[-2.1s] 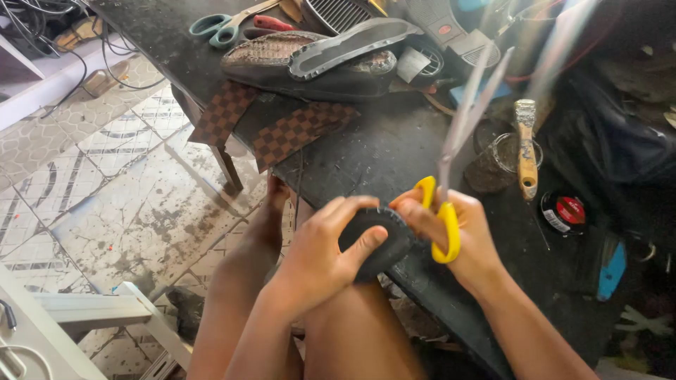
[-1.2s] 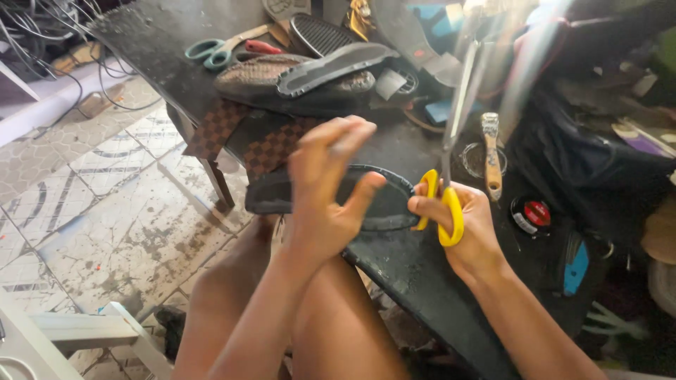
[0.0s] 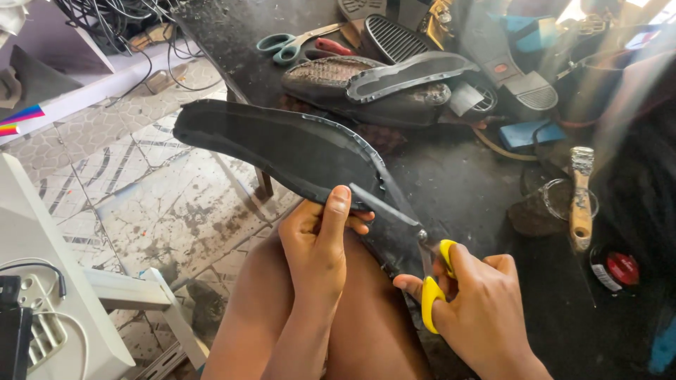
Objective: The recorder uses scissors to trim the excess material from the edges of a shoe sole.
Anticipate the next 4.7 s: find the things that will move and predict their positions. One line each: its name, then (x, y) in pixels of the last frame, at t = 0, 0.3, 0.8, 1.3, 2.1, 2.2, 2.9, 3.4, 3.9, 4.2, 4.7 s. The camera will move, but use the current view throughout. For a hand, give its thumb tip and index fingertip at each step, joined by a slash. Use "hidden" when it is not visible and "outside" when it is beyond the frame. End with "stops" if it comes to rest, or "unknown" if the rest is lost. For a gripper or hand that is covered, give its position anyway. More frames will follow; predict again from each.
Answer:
black shoe insole with folded edges: (283, 148) (272, 149) (261, 143) (262, 152) (270, 157) (272, 156) (273, 156) (266, 166) (266, 166) (271, 164) (282, 163)
yellow-handled scissors: (421, 237) (414, 239) (410, 236) (406, 239) (411, 231) (429, 227) (416, 237) (412, 240) (408, 237) (413, 232) (417, 240)
left hand: (341, 189)/(359, 204) (335, 192)/(353, 204) (334, 193)/(353, 223) (325, 196)/(346, 223) (318, 192)/(350, 211) (320, 190)/(351, 210) (322, 196)/(351, 217) (326, 199)/(352, 218) (322, 200)/(346, 217) (321, 196)/(348, 214) (330, 199)/(352, 219)
right hand: (392, 283)/(440, 274) (389, 284)/(438, 282) (394, 276)/(441, 282) (395, 275)/(441, 285) (392, 283)/(436, 274) (397, 281)/(446, 266) (395, 277)/(445, 274) (393, 279)/(447, 286) (404, 273)/(445, 276) (405, 270)/(446, 261) (398, 294)/(450, 260)

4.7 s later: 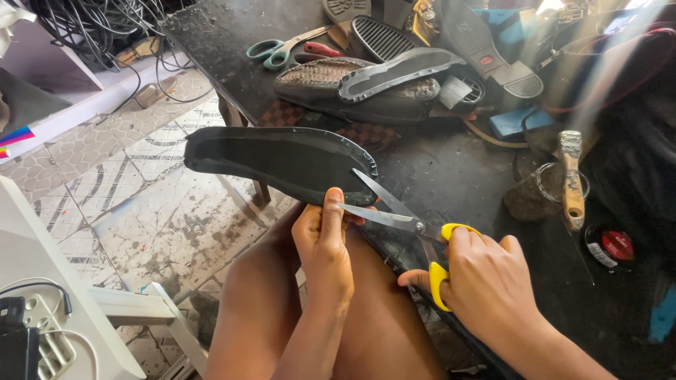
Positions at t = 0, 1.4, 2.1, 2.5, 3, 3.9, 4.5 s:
black shoe insole with folded edges: (283, 159) (277, 171) (273, 169) (276, 168) (278, 177) (280, 177) (266, 184)
yellow-handled scissors: (419, 227) (410, 212) (420, 214) (428, 212) (424, 211) (419, 207) (419, 206)
left hand: (332, 192)/(355, 210) (330, 197)/(355, 200) (335, 198)/(362, 203) (337, 195)/(370, 196) (341, 202)/(366, 200) (339, 200)/(364, 201) (343, 203)/(372, 195)
right hand: (404, 281)/(452, 244) (404, 255)/(445, 237) (411, 265)/(456, 228) (414, 262)/(462, 233) (412, 253)/(469, 238) (407, 256)/(453, 226) (407, 251)/(465, 234)

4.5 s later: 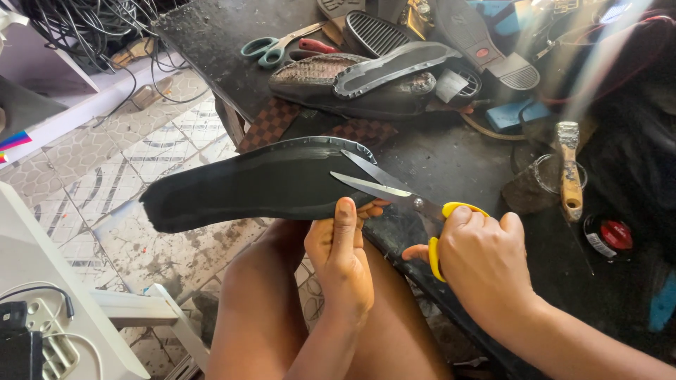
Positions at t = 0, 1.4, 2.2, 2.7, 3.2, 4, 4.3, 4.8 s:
black shoe insole with folded edges: (264, 184) (251, 173) (261, 172) (263, 178) (266, 183) (259, 184) (248, 185) (242, 190)
yellow-handled scissors: (418, 203) (399, 210) (439, 200) (411, 214) (409, 212) (413, 213) (407, 214) (406, 210)
left hand: (341, 201)/(370, 193) (327, 199)/(350, 198) (324, 195)/(356, 188) (330, 194)/(358, 195) (325, 193)/(347, 187) (306, 198)/(335, 197) (315, 197)/(344, 194) (324, 198)/(350, 194)
right hand: (407, 248)/(464, 230) (380, 267)/(426, 217) (411, 250)/(458, 242) (395, 261)/(441, 242) (391, 259)/(436, 241) (396, 261)/(445, 250) (390, 260)/(437, 238) (395, 252)/(438, 240)

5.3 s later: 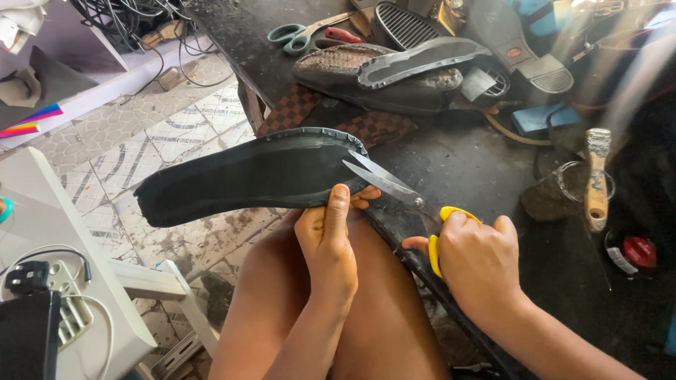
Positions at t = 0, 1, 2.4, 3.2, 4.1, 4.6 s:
black shoe insole with folded edges: (255, 175) (273, 160) (270, 159) (284, 153) (288, 158) (285, 160)
yellow-handled scissors: (419, 203) (445, 208) (443, 194) (482, 195) (476, 219) (477, 222)
left hand: (339, 188)/(365, 188) (344, 190)/(379, 196) (339, 187)/(367, 181) (346, 185)/(386, 185) (336, 188)/(365, 188) (337, 193)/(367, 197)
right hand: (406, 243)/(456, 238) (433, 264)/(497, 241) (450, 230)/(501, 226) (459, 248)/(512, 220) (469, 263)/(527, 251) (474, 262)/(525, 251)

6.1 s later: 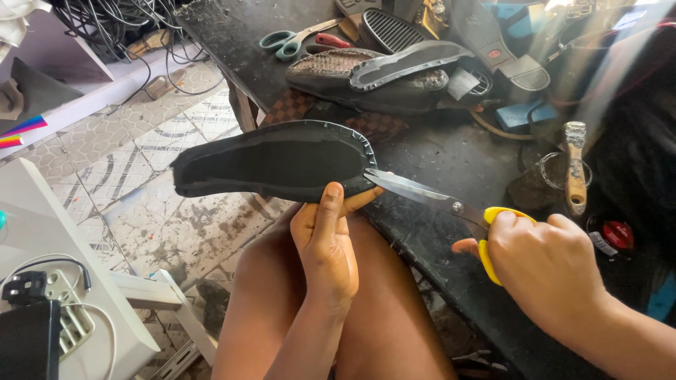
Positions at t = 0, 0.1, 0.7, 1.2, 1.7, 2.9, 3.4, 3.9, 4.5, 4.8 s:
black shoe insole with folded edges: (277, 161) (277, 160) (277, 157) (283, 155) (277, 160) (282, 164) (268, 153) (348, 147) (361, 143) (363, 141)
yellow-handled scissors: (456, 207) (456, 206) (463, 207) (468, 208) (468, 211) (477, 205) (449, 210) (488, 140) (471, 164) (475, 169)
left hand: (332, 187)/(358, 194) (330, 187)/(351, 211) (336, 187)/(358, 184) (339, 188)/(362, 191) (333, 186)/(361, 182) (337, 192)/(359, 190) (330, 181)/(352, 184) (370, 188)/(391, 201) (387, 195)/(401, 217) (393, 193)/(410, 218)
right hand: (461, 250)/(511, 243) (459, 245)/(511, 241) (467, 260)/(512, 241) (464, 252)/(524, 236) (467, 259)/(516, 238) (484, 243)/(538, 240) (458, 267)/(494, 255) (436, 182)/(427, 192) (423, 219)/(426, 225) (426, 214)/(425, 224)

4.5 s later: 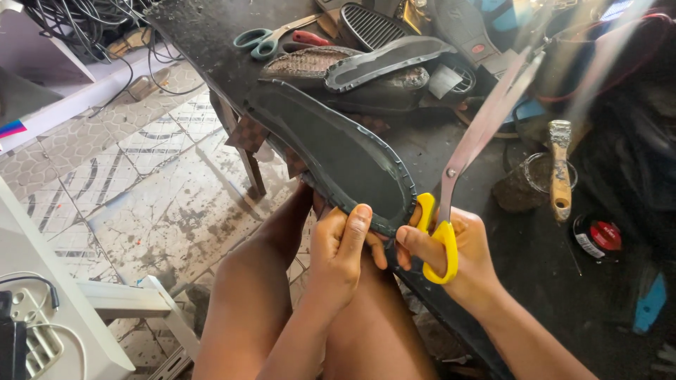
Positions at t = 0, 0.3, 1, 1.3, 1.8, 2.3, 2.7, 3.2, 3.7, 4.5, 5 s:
black shoe insole with folded edges: (335, 153) (336, 151) (336, 151) (331, 151) (342, 159) (299, 163) (254, 173) (213, 184) (222, 194) stops
yellow-handled scissors: (451, 173) (455, 178) (461, 179) (451, 169) (471, 155) (420, 169) (410, 203) (380, 264) (386, 267) (394, 263) (402, 270)
left hand: (362, 209)/(379, 230) (368, 206)/(388, 232) (366, 199)/(385, 235) (378, 197)/(391, 241) (362, 206)/(378, 222) (298, 176)/(354, 160) (205, 185)/(267, 136) (181, 201)/(228, 145) (181, 206)/(228, 152) (179, 210)/(228, 153) (183, 213)/(236, 152)
right hand: (403, 232)/(406, 238) (405, 226)/(405, 237) (399, 224)/(407, 225) (407, 210)/(405, 229) (417, 201)/(414, 198) (380, 219)/(384, 225) (370, 295)/(393, 222) (390, 327)/(412, 303) (386, 327)/(421, 287) (394, 314)/(437, 288) (399, 333)/(445, 283)

